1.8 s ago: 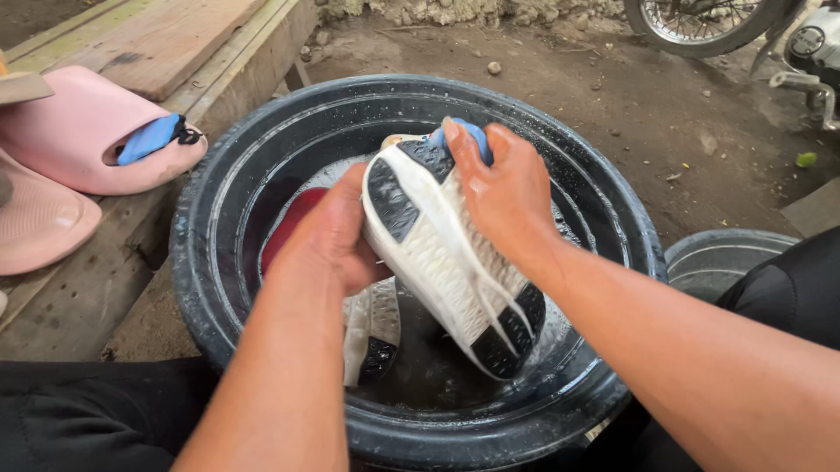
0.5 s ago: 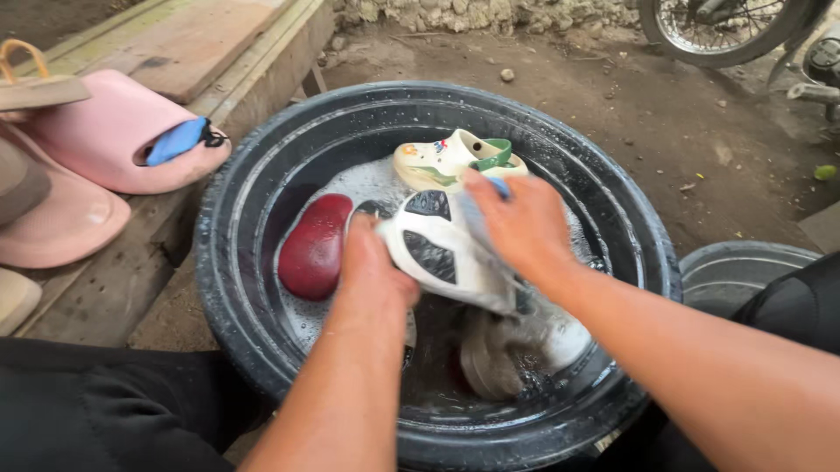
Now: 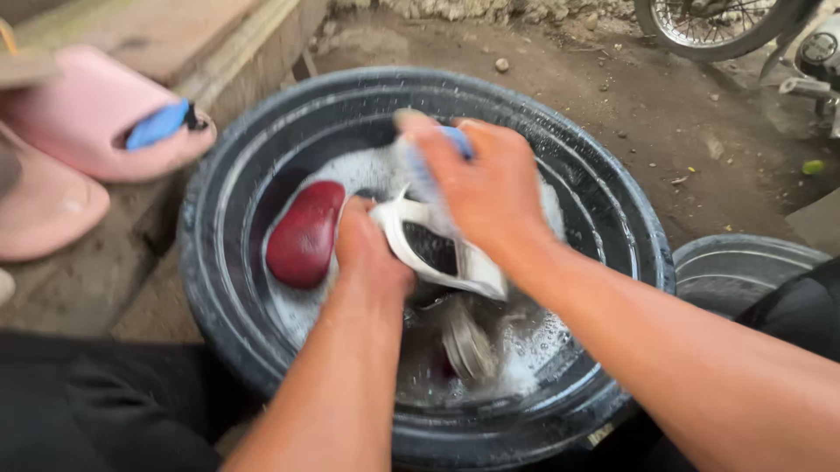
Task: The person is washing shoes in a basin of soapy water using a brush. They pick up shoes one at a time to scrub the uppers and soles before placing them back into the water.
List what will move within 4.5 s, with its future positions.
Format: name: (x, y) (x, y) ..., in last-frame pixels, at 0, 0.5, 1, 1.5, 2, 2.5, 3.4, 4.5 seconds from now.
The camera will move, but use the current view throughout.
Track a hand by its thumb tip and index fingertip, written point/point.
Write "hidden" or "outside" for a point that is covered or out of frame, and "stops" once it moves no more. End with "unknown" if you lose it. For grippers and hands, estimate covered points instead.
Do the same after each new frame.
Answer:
white sneaker with black lining: (440, 252) (425, 236) (431, 226) (445, 233) (437, 239) (430, 230) (460, 234) (516, 223)
blue scrub brush: (433, 164) (484, 219) (469, 184) (485, 198) (484, 221) (539, 277) (476, 197) (577, 108)
left hand: (373, 194)/(407, 187) (357, 194)/(391, 191) (379, 128)/(400, 156) (403, 135)/(421, 159) (403, 143)/(425, 163) (384, 128)/(405, 151) (388, 146)/(434, 164) (508, 190)/(514, 205)
right hand: (433, 149)/(454, 183) (460, 157)/(466, 149) (451, 133)/(469, 178) (457, 175)/(469, 196) (450, 205)/(467, 204) (498, 251)/(517, 251) (456, 150)/(465, 185) (560, 110)/(584, 92)

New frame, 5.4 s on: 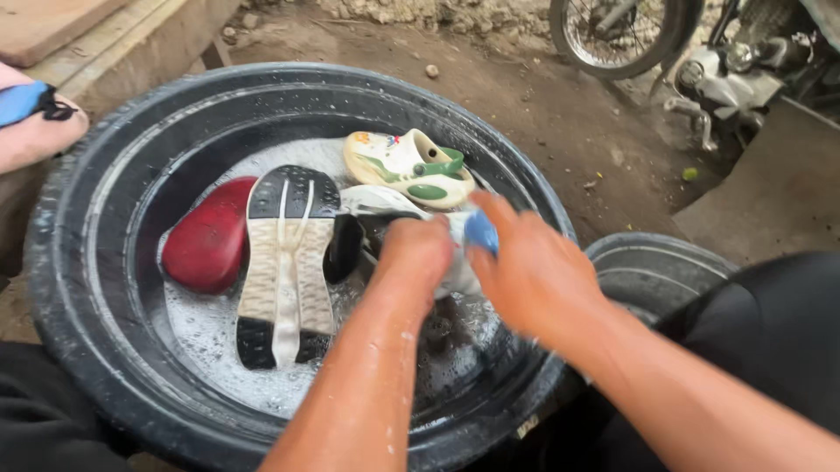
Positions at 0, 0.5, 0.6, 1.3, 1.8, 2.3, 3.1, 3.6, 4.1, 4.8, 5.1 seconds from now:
white sneaker with black lining: (400, 216) (417, 229) (413, 222) (422, 240) (408, 221) (406, 224) (404, 221) (407, 225) (450, 234) (430, 267) (405, 257)
blue scrub brush: (483, 239) (482, 215) (480, 207) (492, 224) (503, 266) (500, 251) (488, 235) (494, 262) (489, 222) (453, 259) (433, 307)
left hand: (443, 218)/(455, 245) (462, 229)/(455, 242) (456, 220)/(454, 235) (470, 240)/(466, 260) (461, 225)/(460, 243) (470, 227)/(463, 242) (467, 232)/(454, 251) (472, 230)/(459, 244) (499, 258)/(472, 271) (413, 221)/(427, 241) (396, 210)/(415, 222)
right hand: (479, 252)/(480, 198) (459, 196)/(463, 176) (468, 200)/(471, 180) (477, 199)/(483, 184) (481, 232)/(489, 211) (483, 225)/(491, 203) (477, 202)/(486, 184) (480, 236)/(487, 220) (471, 183)/(472, 177) (434, 213)/(435, 211) (423, 270)/(424, 254)

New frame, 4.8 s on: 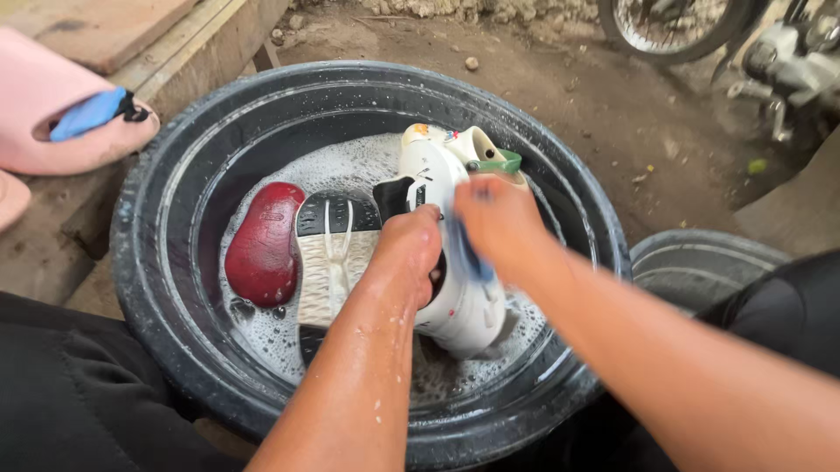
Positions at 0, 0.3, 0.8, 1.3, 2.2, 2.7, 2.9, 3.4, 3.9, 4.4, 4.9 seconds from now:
white sneaker with black lining: (450, 256) (425, 245) (473, 292) (451, 289) (435, 233) (460, 261) (471, 260) (437, 209) (466, 259) (467, 253) (452, 236)
blue scrub brush: (472, 246) (452, 294) (480, 227) (464, 263) (463, 273) (462, 196) (453, 175) (467, 254) (465, 175) (464, 175) (547, 263)
left hand: (432, 210)/(446, 230) (416, 199)/(434, 211) (453, 218)/(469, 250) (422, 192)/(444, 218) (406, 179)/(439, 177) (448, 185)/(468, 174) (442, 181)/(468, 170) (423, 181)/(452, 177) (440, 183)/(466, 183) (447, 200)/(467, 203) (428, 198)/(438, 206)
right hand: (453, 201)/(454, 200) (442, 258)/(444, 242) (464, 190)/(467, 182) (456, 219)/(454, 209) (445, 253)/(448, 228) (446, 184)/(451, 151) (441, 167)/(449, 145) (451, 219)/(454, 198) (452, 176)/(459, 157) (455, 149)/(464, 125) (531, 222)/(527, 213)

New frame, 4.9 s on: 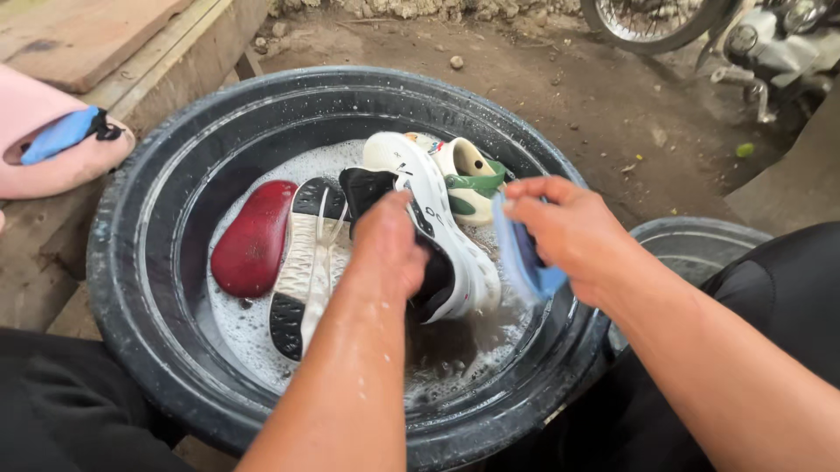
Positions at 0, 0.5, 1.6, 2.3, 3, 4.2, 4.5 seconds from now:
white sneaker with black lining: (430, 229) (411, 212) (450, 220) (419, 207) (451, 249) (444, 262) (416, 230)
blue scrub brush: (522, 252) (488, 292) (528, 188) (528, 204) (440, 164) (413, 176) (475, 254)
left hand: (403, 193)/(415, 201) (443, 210)/(443, 240) (514, 311)/(489, 278) (482, 166)/(507, 184) (366, 149)/(411, 139) (353, 155)/(402, 134) (438, 199)/(425, 191)
right hand: (504, 212)/(500, 202) (472, 253)/(475, 242) (533, 153)/(537, 146) (530, 176)/(535, 159) (424, 166)/(441, 160) (391, 160)/(424, 138) (456, 211)/(462, 220)

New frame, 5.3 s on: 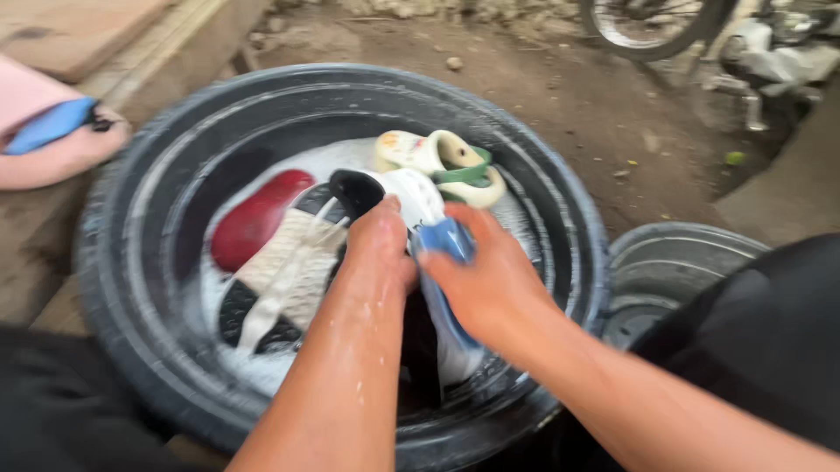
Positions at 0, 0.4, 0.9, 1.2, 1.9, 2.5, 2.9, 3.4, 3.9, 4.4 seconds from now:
white sneaker with black lining: (420, 256) (431, 279) (457, 298) (449, 297) (442, 285) (442, 267) (437, 265) (460, 288) (465, 289) (474, 291)
blue scrub brush: (446, 273) (449, 273) (454, 225) (461, 264) (465, 273) (487, 249) (485, 311) (482, 242) (477, 229) (497, 228)
left hand: (403, 197)/(425, 197) (401, 197)/(427, 204) (422, 206)/(448, 211) (419, 206)/(444, 210) (417, 207)/(437, 208) (480, 262)/(471, 278) (438, 212)/(439, 243) (452, 230)/(462, 252) (461, 234)/(467, 259) (476, 225)/(472, 253)
right hand: (431, 249)/(456, 208) (433, 249)/(457, 204) (444, 202)/(468, 174) (447, 242)/(470, 206) (453, 251)/(474, 218) (473, 216)/(484, 207) (460, 272)/(480, 232) (471, 203)/(470, 196) (470, 197)/(471, 196) (487, 183)/(488, 180)

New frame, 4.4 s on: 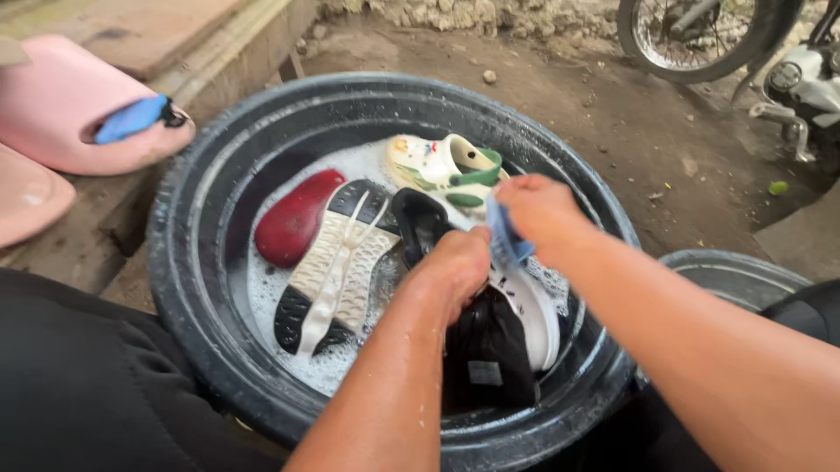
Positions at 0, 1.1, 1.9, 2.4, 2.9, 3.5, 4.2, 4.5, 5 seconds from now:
white sneaker with black lining: (483, 295) (481, 279) (467, 261) (453, 237) (429, 193) (412, 200) (458, 239) (456, 230) (434, 230)
blue scrub brush: (505, 233) (558, 248) (516, 209) (484, 219) (455, 286) (450, 227) (511, 219) (515, 226) (474, 221)
left hand: (486, 230)/(481, 258) (505, 237)/(503, 242) (424, 238)/(420, 244) (409, 210)/(431, 249) (400, 200)/(411, 219) (410, 205)/(411, 225) (421, 205)/(421, 221) (403, 216)/(419, 226) (435, 245)/(445, 258)
right hand: (496, 189)/(496, 187) (522, 219)/(535, 210) (495, 227)/(503, 228) (460, 208)/(471, 176) (436, 254)/(448, 231) (426, 197)/(429, 193) (478, 206)/(494, 181) (491, 200)/(514, 198) (453, 260)/(465, 231)

